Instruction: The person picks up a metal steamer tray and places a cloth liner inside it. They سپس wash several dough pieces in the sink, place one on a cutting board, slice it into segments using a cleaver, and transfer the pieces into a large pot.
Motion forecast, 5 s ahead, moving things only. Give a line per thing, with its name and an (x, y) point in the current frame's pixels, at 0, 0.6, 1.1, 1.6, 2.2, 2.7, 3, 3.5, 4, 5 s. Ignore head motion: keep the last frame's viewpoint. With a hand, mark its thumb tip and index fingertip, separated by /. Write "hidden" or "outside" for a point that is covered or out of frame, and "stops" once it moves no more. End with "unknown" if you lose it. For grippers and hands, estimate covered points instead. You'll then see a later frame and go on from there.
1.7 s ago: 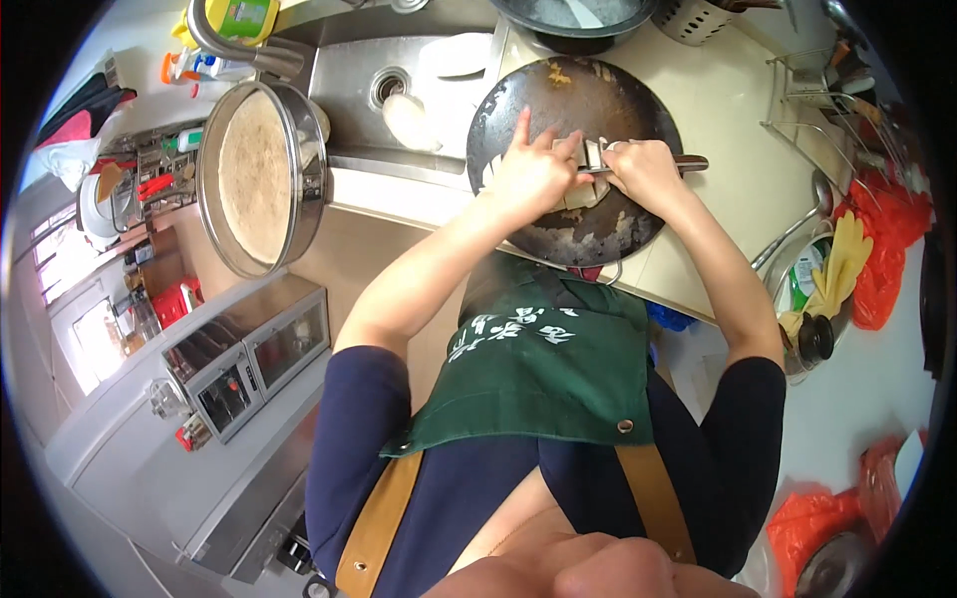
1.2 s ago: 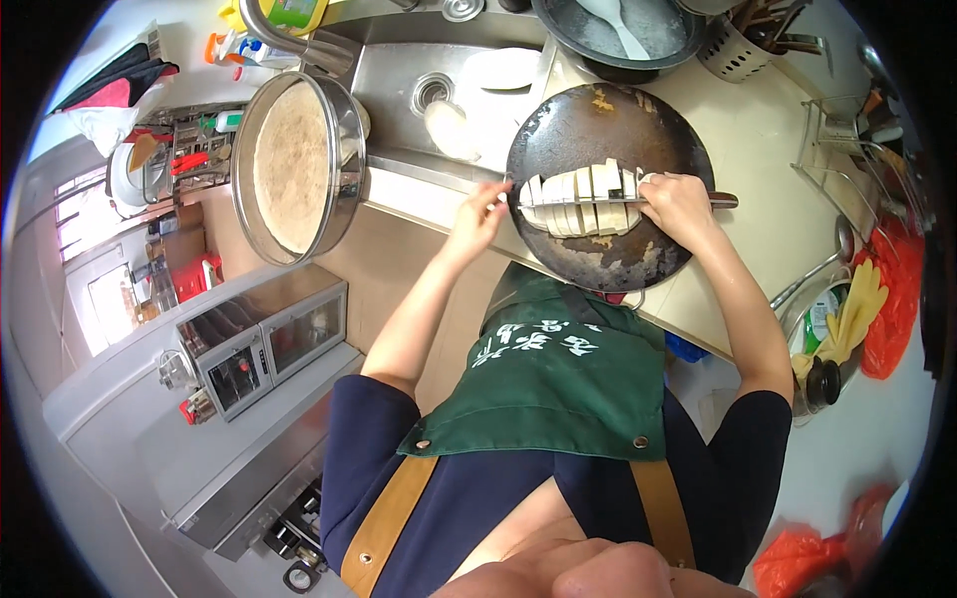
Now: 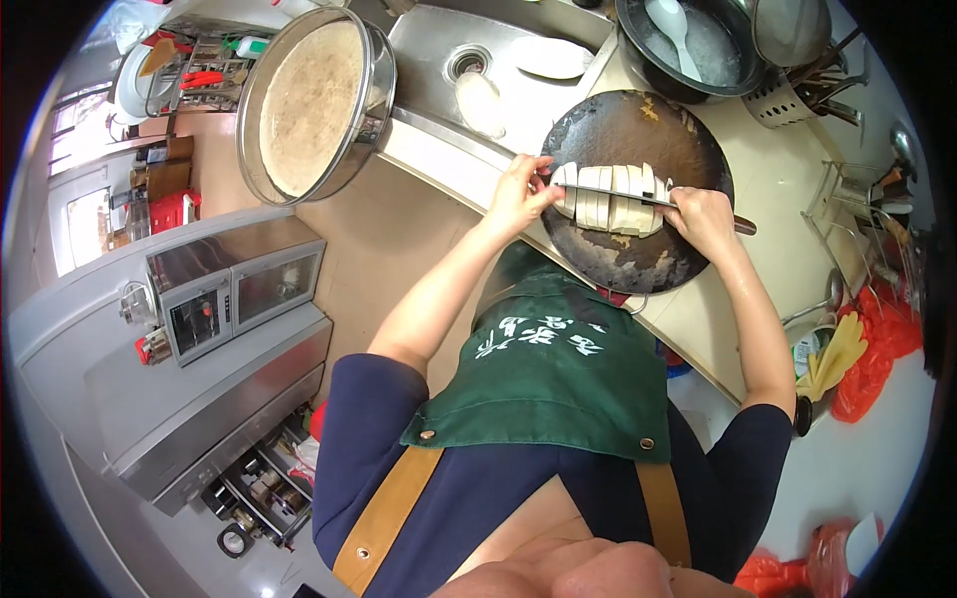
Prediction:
steel cleaver with wooden handle: (631, 196) (627, 200) (645, 201) (629, 197) (681, 173) (737, 183) (742, 188) (787, 200) (717, 268) (591, 303)
small white wedge: hidden hidden hidden hidden hidden (675, 227) (673, 218) (699, 207) stops
left hand: (561, 192)/(552, 163) (570, 208)/(544, 184) (634, 191)/(630, 141) (575, 147)/(576, 126) (552, 192)/(553, 171) (670, 241)/(655, 218) (670, 230)/(657, 220) (657, 224)/(649, 221) (600, 231)/(596, 228) (586, 220)/(620, 178)
right hand: (661, 210)/(679, 205) (656, 211)/(672, 204) (659, 213)/(672, 206) (658, 210)/(672, 203) (701, 222)/(715, 225) (732, 221)/(716, 225) (726, 229)/(713, 231) (771, 244)/(757, 251) (723, 294)/(712, 305) (578, 326)/(570, 323)

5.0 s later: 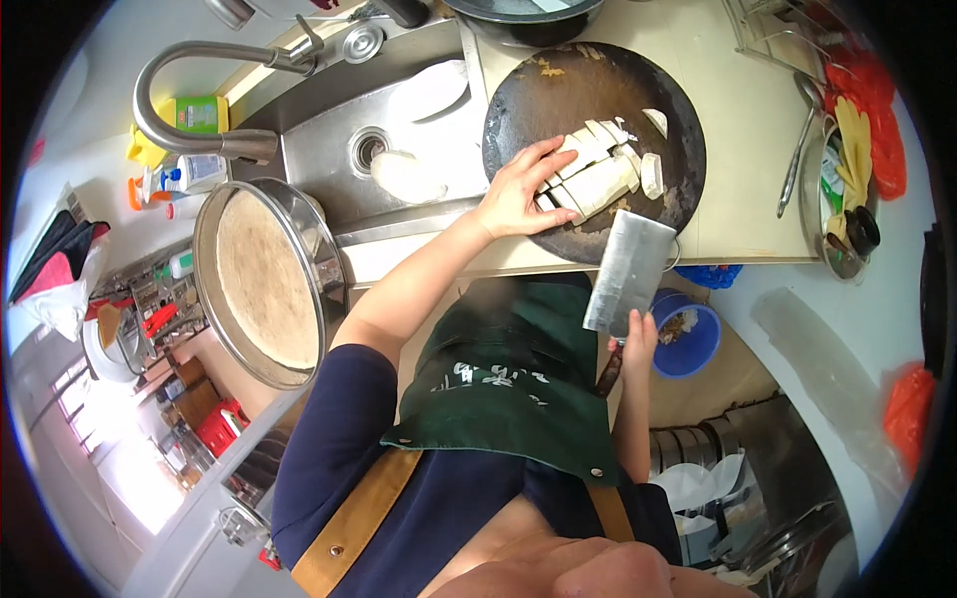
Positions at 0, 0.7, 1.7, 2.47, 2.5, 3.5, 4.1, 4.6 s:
steel cleaver with wooden handle: (628, 280) (576, 257) (317, 290) (375, 237) (384, 236) (698, 175) (629, 165) (533, 168)
first bunch of white chunks: (592, 187) (577, 190) (283, 293) (287, 281) stops
second bunch of white chunks: (594, 144) (594, 144) (594, 144) (594, 144) (594, 144) (627, 158) (607, 144) (507, 152)
left hand: (572, 217)/(571, 155) (588, 215)/(580, 168) (292, 273)/(279, 262) (309, 283)/(305, 276) (308, 286)/(303, 279) (625, 182)/(592, 115) (633, 170)/(605, 131) (542, 170)/(496, 142)
right hand: (632, 309)/(624, 311) (588, 267)/(582, 278) (338, 296)/(339, 291) (404, 270)/(404, 262) (414, 270)/(416, 261) (708, 204)/(699, 210) (640, 198)/(646, 214) (564, 206)/(574, 220)

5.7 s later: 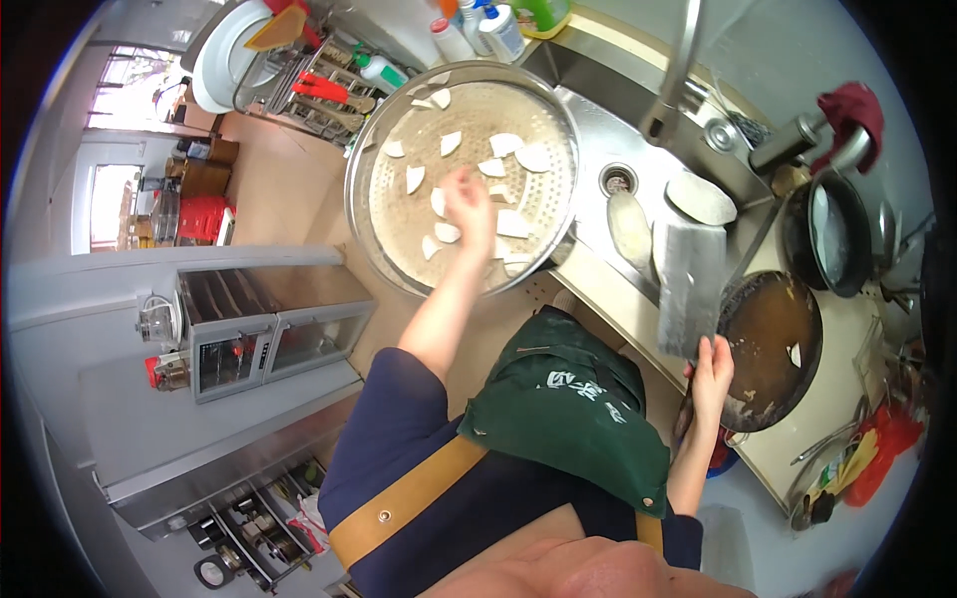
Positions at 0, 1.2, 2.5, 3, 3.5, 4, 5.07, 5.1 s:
steel cleaver with wooden handle: (691, 295) (722, 328) (753, 376) (749, 396) (737, 428) (753, 424) (782, 422) (779, 423)
small white wedge: (796, 354) (731, 294) hidden hidden hidden hidden hidden hidden
large white oval food piece: (672, 258) (672, 258) (672, 258) (672, 258) (665, 271) (647, 228) (754, 350) (751, 349)
left hand: (478, 185)/(469, 172) (710, 296)/(723, 282) (608, 170)/(608, 155) (659, 246)/(652, 236) (663, 257)/(659, 262) (648, 222)/(644, 226) (718, 355)/(745, 328) (718, 354)/(735, 318)
right hand: (704, 339)/(698, 338) (728, 363)/(724, 362) (736, 411)/(735, 410) (729, 427)/(728, 428) (714, 458)/(714, 458) (733, 455)/(732, 455) (762, 453)/(762, 450) (761, 452)/(761, 449)

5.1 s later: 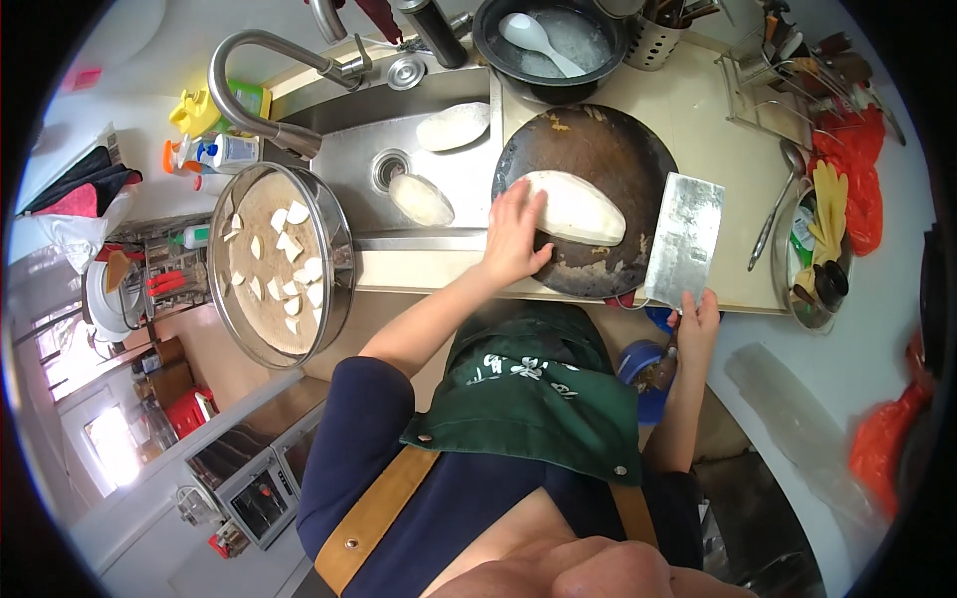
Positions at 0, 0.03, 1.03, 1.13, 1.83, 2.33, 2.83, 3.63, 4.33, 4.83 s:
steel cleaver with wooden handle: (685, 245) (682, 248) (688, 226) (695, 222) (644, 187) (654, 174) (646, 189) (642, 196) (636, 206) (627, 197)
large white oval food piece: (573, 208) (570, 210) (625, 185) (626, 195) (590, 204) (592, 205) (586, 215) stops
left hand: (543, 240)/(538, 199) (542, 239)/(520, 199) (634, 200)/(611, 133) (621, 216)/(625, 148) (562, 243)/(551, 184) (569, 243)/(554, 186) (645, 193)/(640, 131) (676, 148)/(685, 116) (659, 161)/(670, 137) (698, 168)/(713, 141)
right hand: (686, 291)/(687, 287) (683, 291)/(685, 286) (701, 266)/(703, 263) (707, 263)/(709, 261) (668, 242)/(672, 233) (672, 224)/(681, 229) (658, 228)/(666, 235) (654, 232)/(661, 235) (648, 242)/(656, 246) (643, 235)/(646, 234)

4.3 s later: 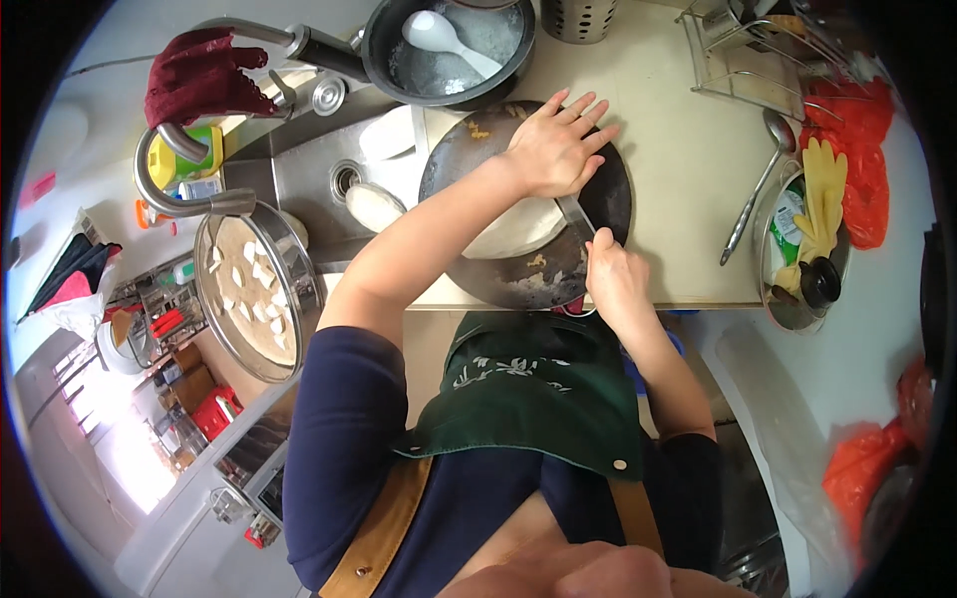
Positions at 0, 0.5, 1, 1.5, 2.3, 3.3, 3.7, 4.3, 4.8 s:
steel cleaver with wooden handle: (573, 212) (566, 200) (565, 201) (567, 229) (559, 229) (548, 232) (550, 236) (546, 228) (537, 232)
left hand: (597, 159)/(612, 127) (641, 168)/(663, 131) (622, 147)/(641, 100) (637, 182)/(665, 140) (618, 201)/(640, 162) (605, 184)/(625, 137) (603, 196)/(622, 157) (612, 201)/(637, 159) (584, 194)/(600, 152)
right hand: (591, 248)/(599, 253) (587, 239)/(592, 237) (583, 244)/(592, 251) (577, 263)/(590, 273) (574, 266)/(586, 275) (569, 277)/(577, 284) (575, 280)/(578, 280) (569, 271)/(571, 270) (565, 270)/(567, 271)

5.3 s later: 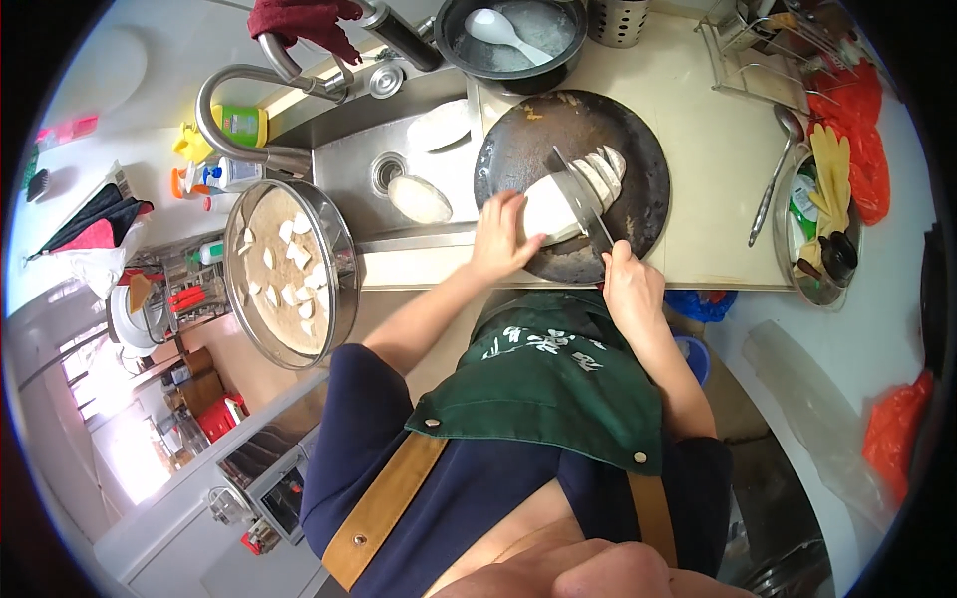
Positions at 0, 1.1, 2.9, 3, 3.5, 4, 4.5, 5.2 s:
steel cleaver with wooden handle: (582, 202) (574, 190) (559, 190) (563, 190) (569, 207) (565, 187) (569, 220) (558, 221)
left hand: (537, 227)/(518, 185) (540, 248)/(519, 217) (479, 174)/(448, 141) (500, 142)/(477, 98) (596, 170)/(605, 130) (521, 149)/(493, 101) (603, 142)/(593, 79) (582, 177)/(592, 138)
right hand: (606, 256)/(619, 264) (596, 234)/(608, 242) (590, 240)/(601, 243) (590, 238)/(600, 242) (588, 235)/(597, 237) (594, 238)/(607, 243) (585, 247)/(599, 254) (582, 248)/(593, 252)

